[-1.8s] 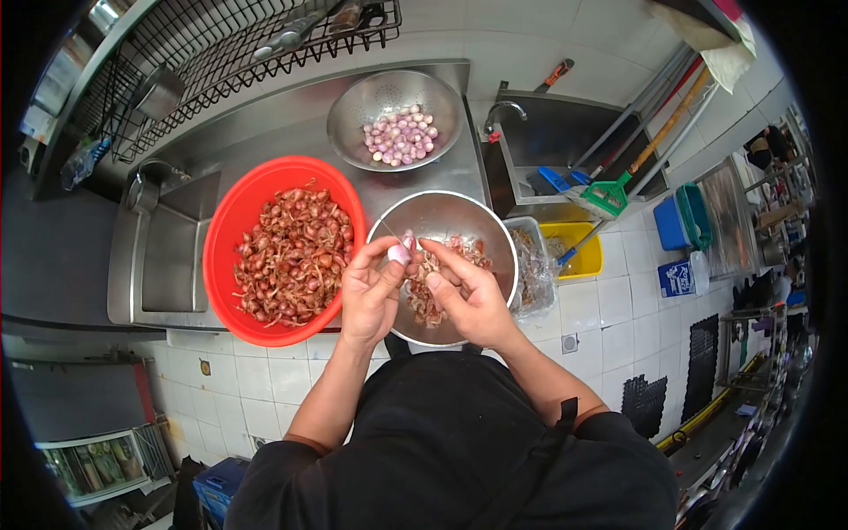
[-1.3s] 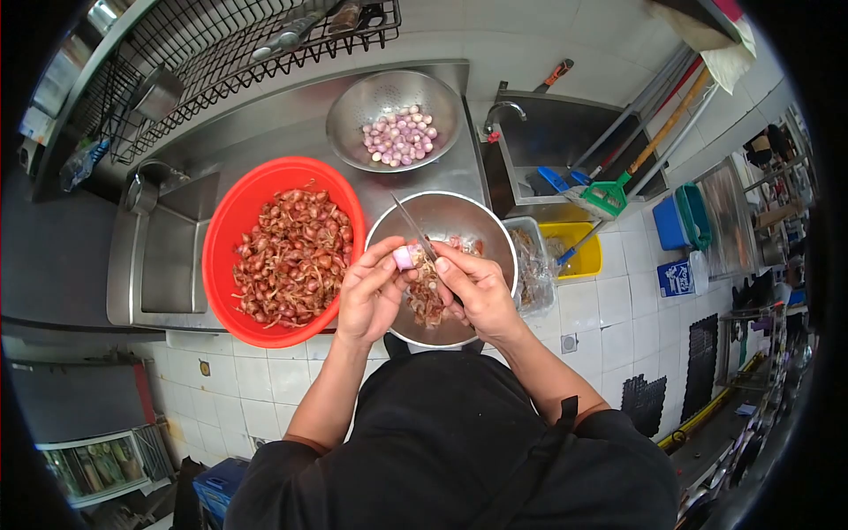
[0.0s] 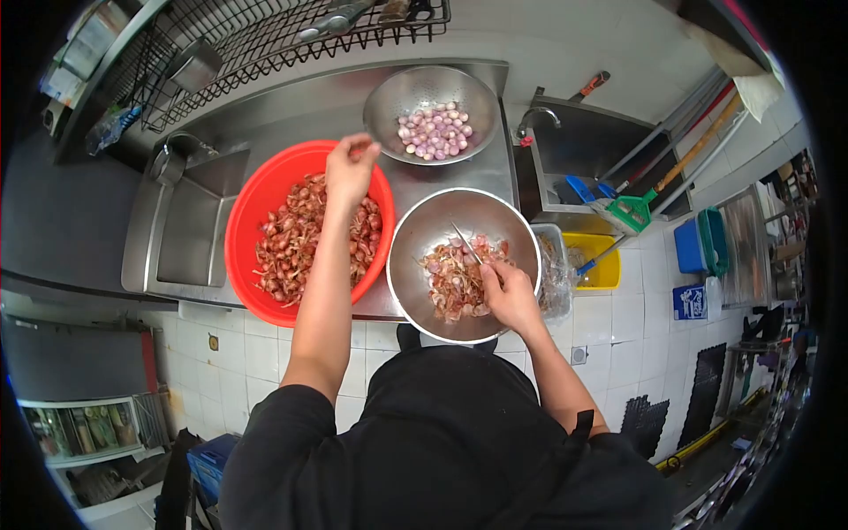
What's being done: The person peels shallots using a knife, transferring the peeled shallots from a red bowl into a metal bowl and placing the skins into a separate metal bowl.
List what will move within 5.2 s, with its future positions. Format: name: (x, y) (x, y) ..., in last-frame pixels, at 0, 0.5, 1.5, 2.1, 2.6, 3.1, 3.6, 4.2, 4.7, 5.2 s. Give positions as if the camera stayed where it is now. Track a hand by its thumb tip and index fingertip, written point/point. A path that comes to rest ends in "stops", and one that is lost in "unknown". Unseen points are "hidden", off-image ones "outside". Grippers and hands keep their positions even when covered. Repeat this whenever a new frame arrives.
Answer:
small paring knife: (470, 249) (460, 260) (445, 237) (476, 236) (437, 254) (449, 239) (471, 228) (432, 259) (457, 242) (438, 249)
reddish purple shallot: hidden hidden (446, 254) (419, 238) (427, 253) (444, 258) (436, 248) (433, 253) (430, 260) (437, 265)
left hand: (376, 143)/(367, 136) (354, 248)/(360, 227) (451, 260)/(443, 248) (404, 240)/(412, 220) (427, 252)/(420, 237) (440, 263)/(432, 239) (423, 249)/(432, 228) (430, 259)/(433, 237) (422, 262)/(433, 236) (433, 270)/(435, 242)
right hand: (484, 265)/(487, 271) (471, 267)/(466, 259) (464, 260)/(458, 236) (490, 247)/(476, 243) (456, 280)/(453, 244) (464, 268)/(454, 243) (486, 252)/(471, 239) (451, 283)/(446, 250) (477, 268)/(464, 246) (463, 277)/(454, 251)

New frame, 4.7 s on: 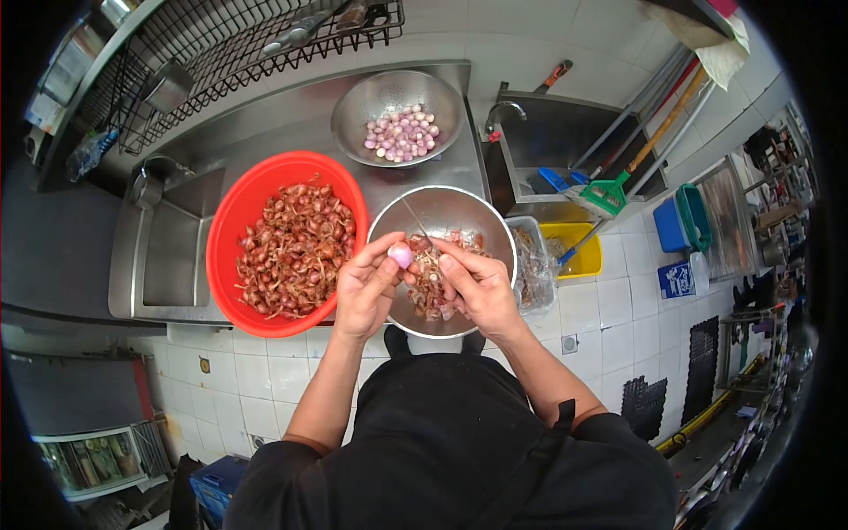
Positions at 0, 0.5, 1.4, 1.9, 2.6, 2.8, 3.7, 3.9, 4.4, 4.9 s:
small paring knife: (425, 235) (406, 242) (412, 236) (447, 245) (417, 253) (430, 234) (421, 240) (436, 220) (415, 253) (427, 245)
left hand: (391, 256)/(401, 231) (404, 263)/(404, 236) (411, 260)/(411, 233) (374, 248)/(384, 227) (408, 267)/(403, 240) (397, 260)/(401, 234) (397, 250)/(404, 226) (413, 253)/(405, 223) (411, 258)/(405, 232) (410, 258)/(402, 229)
right hand: (447, 257)/(433, 238) (433, 267)/(422, 242) (434, 262)/(422, 241) (459, 260)/(460, 260) (434, 274)/(427, 249) (447, 263)/(438, 243) (441, 259)/(423, 240) (449, 245)/(439, 227) (432, 267)/(424, 230) (435, 258)/(421, 232)

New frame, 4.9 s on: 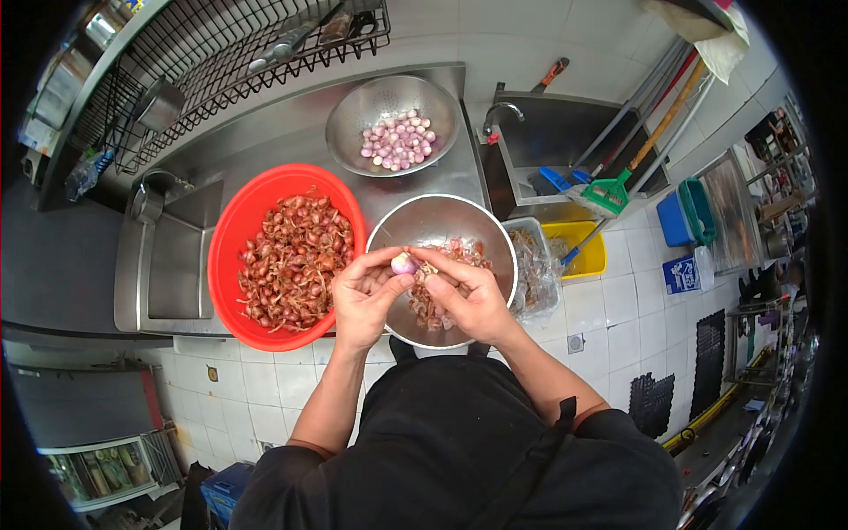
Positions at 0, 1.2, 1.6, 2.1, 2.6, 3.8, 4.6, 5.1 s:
small paring knife: (421, 262) (420, 240) (417, 259) (443, 255) (469, 262) (425, 269) (425, 249) (453, 230)
reddish purple shallot: (403, 265) (395, 259) (394, 264) (367, 222) hidden hidden hidden hidden
whitish shallot: hidden hidden hidden hidden hidden (419, 265) (421, 269) (398, 262)
left hand: (406, 276)/(397, 246) (379, 262)/(387, 235) (396, 268)/(390, 240) (370, 225)/(364, 208) (314, 224)/(311, 220) (419, 276)/(413, 259) (422, 268)/(421, 247) (393, 262)/(389, 238)
right hand: (430, 276)/(416, 249) (439, 264)/(422, 246) (424, 282)/(413, 253) (455, 264)/(452, 281) (459, 281)/(460, 269) (442, 287)/(430, 255) (442, 271)/(430, 249) (466, 252)/(460, 237)

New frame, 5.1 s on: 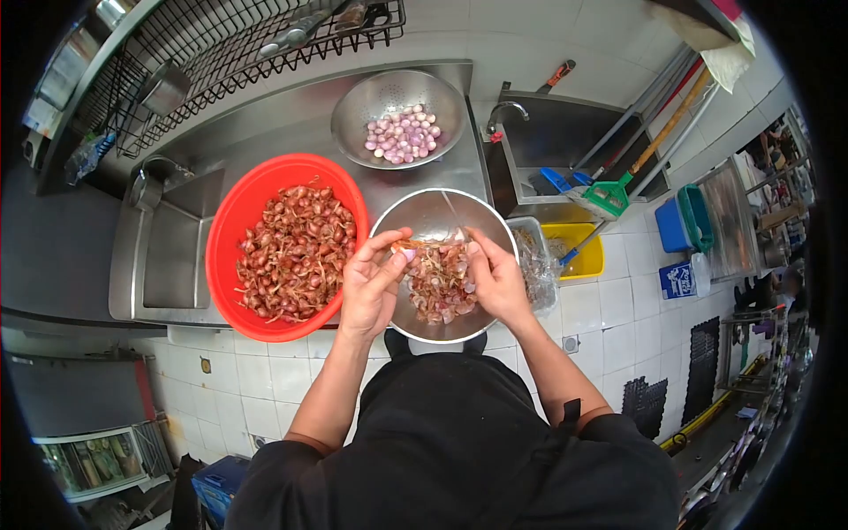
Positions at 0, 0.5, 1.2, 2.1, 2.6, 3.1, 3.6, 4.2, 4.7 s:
small paring knife: (458, 223) (423, 253) (442, 227) (413, 258) (409, 263) (420, 267) (434, 230) (416, 261) (416, 253)
left hand: (399, 252)/(396, 228) (414, 259)/(407, 234) (399, 261)/(409, 238) (406, 257)/(399, 228) (407, 267)/(399, 233) (411, 274)/(408, 241) (407, 267)/(406, 235) (411, 266)/(406, 242) (411, 269)/(404, 244)
right hand: (471, 245)/(465, 231) (436, 271)/(429, 236) (461, 245)/(446, 235) (428, 276)/(417, 250) (428, 278)/(423, 233) (441, 275)/(428, 247) (455, 259)/(443, 238) (438, 274)/(425, 243) (441, 273)/(427, 247)

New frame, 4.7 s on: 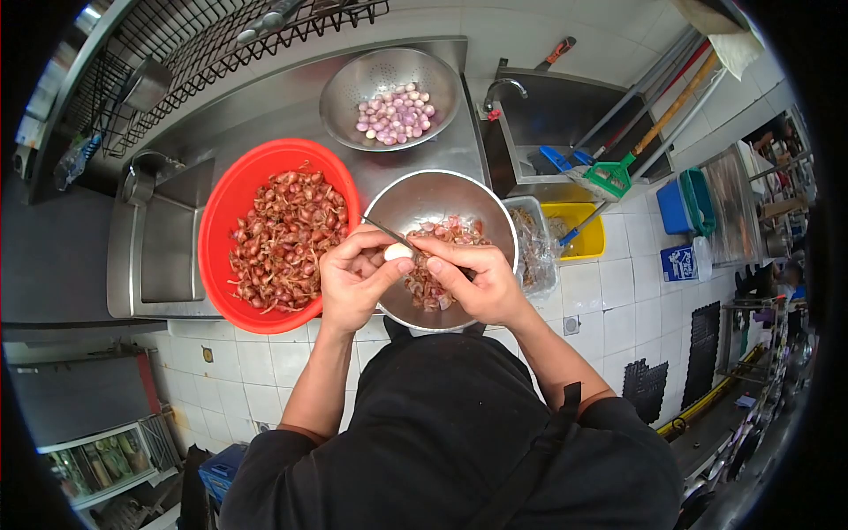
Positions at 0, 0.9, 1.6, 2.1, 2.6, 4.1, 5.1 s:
small paring knife: (407, 244) (406, 259) (425, 244) (406, 259) (408, 238) (452, 209) (423, 241)
whitish shallot: (398, 253) (392, 256) (398, 248) (400, 254) (404, 253) (394, 236) hidden
left hand: (402, 260)/(394, 234) (401, 261)/(391, 242) (394, 261)/(391, 225) (401, 264)/(389, 229) (397, 263)/(399, 230) (387, 239)/(387, 213) (304, 209)/(299, 204)
right hand: (433, 264)/(418, 236) (427, 275)/(412, 242) (439, 257)/(426, 223) (429, 278)/(417, 241) (437, 267)/(421, 243) (467, 229)/(462, 205) (437, 248)/(430, 243)

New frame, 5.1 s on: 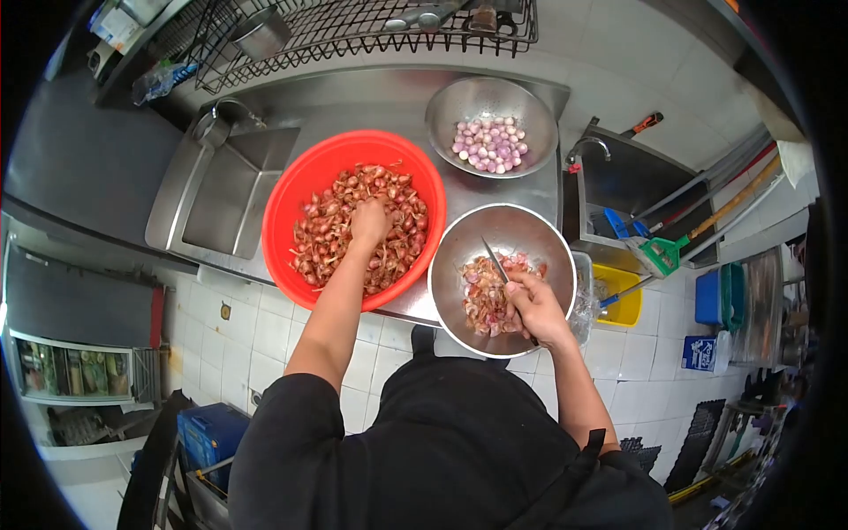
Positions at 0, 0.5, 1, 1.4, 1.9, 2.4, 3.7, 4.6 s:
small paring knife: (500, 269) (504, 270) (503, 272) (494, 281) (514, 286) (532, 265) (510, 251) (520, 261)
orange-brown shallot: hidden hidden (380, 220) (486, 262) (501, 268) (509, 270) (503, 270) (490, 253)
left hand: (385, 205)/(381, 199) (384, 226)/(383, 221) (392, 221)/(391, 211) (480, 268)/(484, 246) (497, 275)/(496, 255) (500, 277)/(505, 251) (509, 280)/(501, 257) (476, 247)/(491, 232)
right hand: (511, 279)/(504, 272) (508, 288)/(503, 282) (513, 293)/(508, 283) (510, 300)/(509, 263) (523, 305)/(527, 266) (544, 282)/(523, 262) (525, 288)/(523, 255) (531, 281)/(528, 270)

